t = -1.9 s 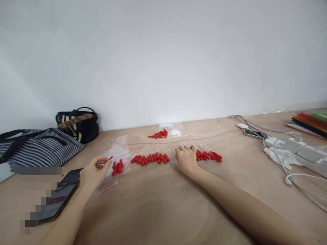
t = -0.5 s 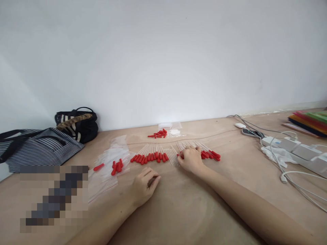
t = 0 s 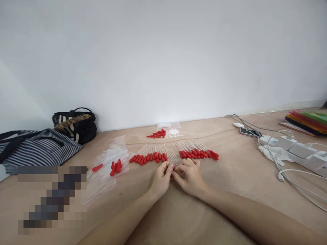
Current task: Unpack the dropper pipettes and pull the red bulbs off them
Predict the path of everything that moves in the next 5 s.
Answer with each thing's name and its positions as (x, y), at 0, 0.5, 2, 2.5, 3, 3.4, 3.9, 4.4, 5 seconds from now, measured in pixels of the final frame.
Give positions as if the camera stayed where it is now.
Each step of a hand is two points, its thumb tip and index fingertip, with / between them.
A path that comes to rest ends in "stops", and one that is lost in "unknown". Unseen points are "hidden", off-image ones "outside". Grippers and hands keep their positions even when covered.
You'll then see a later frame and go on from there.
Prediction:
red rubber bulb: (170, 175) (166, 180) (119, 163) (126, 163) (126, 163) hidden hidden hidden hidden
clear glass pipette tube: (176, 169) (174, 178) (177, 155) hidden hidden hidden hidden hidden hidden
red rubber bulb: (181, 154) (181, 154) (181, 154) (181, 154) (181, 154) (181, 154) (181, 153) (168, 173) (166, 178)
clear glass pipette tube: (177, 146) (177, 146) (177, 146) (177, 146) (177, 146) (177, 146) (175, 147) (175, 170) (175, 176)
left hand: (173, 165)/(175, 170) (171, 181)/(172, 177) (123, 164)/(122, 160) (94, 167)/(94, 166) unknown
right hand: (175, 170)/(177, 175) (176, 178)/(174, 177) (181, 152)/(181, 156) (178, 156)/(178, 160) (183, 149)/(183, 152) (184, 150)/(186, 150) (182, 155)/(184, 155) (172, 178)/(174, 173) (174, 176)/(173, 175)

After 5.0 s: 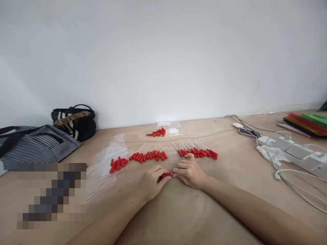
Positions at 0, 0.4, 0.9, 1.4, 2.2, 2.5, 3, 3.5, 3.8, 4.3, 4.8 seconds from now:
red rubber bulb: (166, 176) (164, 176) (147, 162) (112, 162) hidden hidden hidden hidden hidden hidden hidden
clear glass pipette tube: (174, 174) (172, 175) (176, 156) (174, 153) hidden hidden hidden hidden hidden hidden hidden
red rubber bulb: (180, 153) (180, 153) (180, 153) (180, 153) (179, 152) (180, 153) (175, 164) (162, 175) (164, 176) (167, 177) (156, 174)
clear glass pipette tube: (176, 145) (176, 145) (176, 145) (175, 145) (175, 146) (176, 146) (170, 156) (174, 172) (173, 176) (173, 177) (180, 162)
left hand: (169, 176)/(170, 176) (164, 175)/(162, 182) (146, 164)/(149, 161) (118, 161)/(114, 161) (156, 177)/(152, 178) (155, 176)/(152, 178) (162, 171)/(163, 169) (167, 174)/(171, 173) (169, 178)/(170, 175) (169, 178)/(162, 181) (159, 175)/(160, 175)
right hand: (173, 174)/(172, 174) (174, 175)/(174, 177) (183, 160)/(177, 157) (178, 154)/(178, 155) (179, 152)/(182, 154) (180, 151)/(182, 155) (173, 158)/(177, 166) (174, 173)/(173, 167) (174, 175)/(172, 176) (175, 177)/(175, 180) (186, 165)/(181, 165)

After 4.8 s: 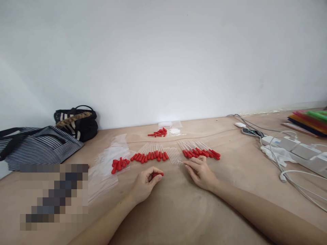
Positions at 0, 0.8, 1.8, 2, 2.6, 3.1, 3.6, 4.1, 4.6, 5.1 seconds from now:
red rubber bulb: (158, 175) (102, 168) hidden hidden hidden hidden hidden hidden hidden hidden
clear glass pipette tube: (181, 163) (179, 154) hidden hidden hidden hidden hidden hidden hidden hidden
red rubber bulb: (185, 154) hidden (184, 153) (184, 156) (164, 175) (168, 176) (154, 169) (125, 155) stops
clear glass pipette tube: (181, 146) hidden (180, 146) (179, 148) (174, 170) (175, 177) (181, 161) (183, 156) hidden hidden
left hand: (161, 176)/(162, 176) (109, 165)/(107, 168) (166, 178)/(168, 181) (169, 170)/(172, 174) (168, 176)/(170, 173) (168, 176)/(167, 182) (154, 170)/(157, 169) (125, 153)/(124, 154) (158, 176)/(158, 178) (159, 177)/(160, 179)
right hand: (188, 166)/(183, 166) (182, 156)/(181, 157) (186, 156)/(191, 158) (181, 158)/(187, 163) (177, 174)/(175, 165) (176, 176)/(176, 179) (186, 165)/(179, 162) (188, 152)/(185, 152) (185, 150)/(183, 152) (183, 155)/(182, 155)

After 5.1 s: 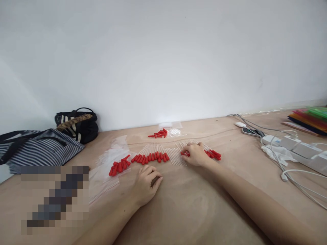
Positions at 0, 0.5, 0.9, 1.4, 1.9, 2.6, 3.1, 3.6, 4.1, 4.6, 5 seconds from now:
red rubber bulb: (184, 153) (183, 153) (182, 153) (183, 147) (171, 167) (170, 177) (160, 173) (118, 161) hidden hidden hidden
clear glass pipette tube: (179, 146) (178, 146) (178, 145) (177, 143) (175, 155) (176, 177) (183, 159) (184, 155) hidden hidden hidden
left hand: (161, 177)/(161, 180) (161, 177)/(161, 180) (161, 177)/(162, 180) (161, 177)/(162, 180) (173, 166)/(175, 171) (168, 175)/(168, 183) (158, 173)/(162, 172) (121, 161)/(119, 161) (152, 172)/(150, 170) (156, 176)/(156, 178) (156, 176)/(156, 179)
right hand: (183, 155)/(183, 155) (187, 156)/(186, 157) (184, 155)/(184, 157) (184, 147)/(184, 151) (177, 175)/(174, 178) (177, 176)/(177, 179) (190, 165)/(182, 159) (188, 154)/(183, 153) (184, 154)/(181, 156) (191, 154)/(186, 152) (187, 155)/(186, 157)

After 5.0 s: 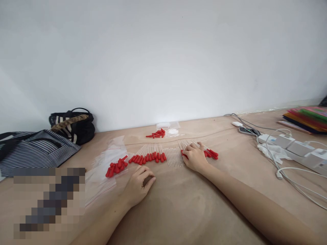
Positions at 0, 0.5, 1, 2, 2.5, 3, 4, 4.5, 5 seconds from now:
red rubber bulb: (183, 153) (169, 170) (163, 179) (129, 160) (105, 162) (109, 162) hidden hidden hidden
clear glass pipette tube: (180, 146) (167, 159) (171, 176) (186, 155) (182, 155) hidden hidden hidden hidden
red rubber bulb: hidden hidden hidden hidden hidden hidden (186, 154) (163, 171) (168, 176)
clear glass pipette tube: hidden hidden hidden hidden hidden hidden (181, 146) (175, 165) (174, 176)
left hand: (154, 177)/(154, 180) (166, 169)/(170, 171) (168, 180)/(172, 176) (132, 162)/(133, 157) (113, 156)/(112, 159) (104, 156)/(110, 159) (171, 180)/(174, 185) (168, 168)/(168, 172) (170, 175)/(165, 178)
right hand: (185, 155)/(184, 157) (174, 174)/(171, 174) (173, 178)/(170, 173) (188, 154)/(185, 154) (185, 152)/(184, 154) (184, 150)/(186, 156) (185, 154)/(188, 163) (173, 172)/(175, 172) (174, 175)/(173, 176)

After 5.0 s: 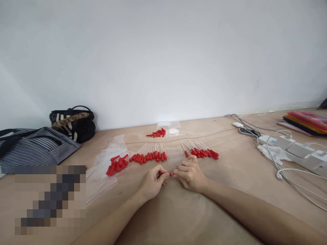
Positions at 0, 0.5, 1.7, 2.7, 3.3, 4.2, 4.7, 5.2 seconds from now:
clear glass pipette tube: (175, 175) (175, 178) (182, 155) hidden hidden hidden hidden hidden
red rubber bulb: (186, 154) (186, 154) hidden (188, 151) (183, 173) (172, 179) (165, 178) (168, 181)
clear glass pipette tube: (183, 146) (183, 146) hidden (184, 144) (171, 166) (176, 175) (173, 178) (174, 180)
left hand: (170, 174)/(166, 177) (170, 176)/(165, 180) (139, 172)/(139, 173) (146, 178)/(147, 180) (131, 170)/(130, 169) (174, 171)/(173, 177) (167, 178)/(168, 183) (165, 179)/(163, 187)
right hand: (175, 174)/(174, 176) (175, 177)/(175, 179) (185, 154)/(183, 156) (188, 149)/(190, 153) (184, 173)/(187, 176) (174, 175)/(177, 180) (175, 179)/(169, 176) (176, 180)/(176, 182)

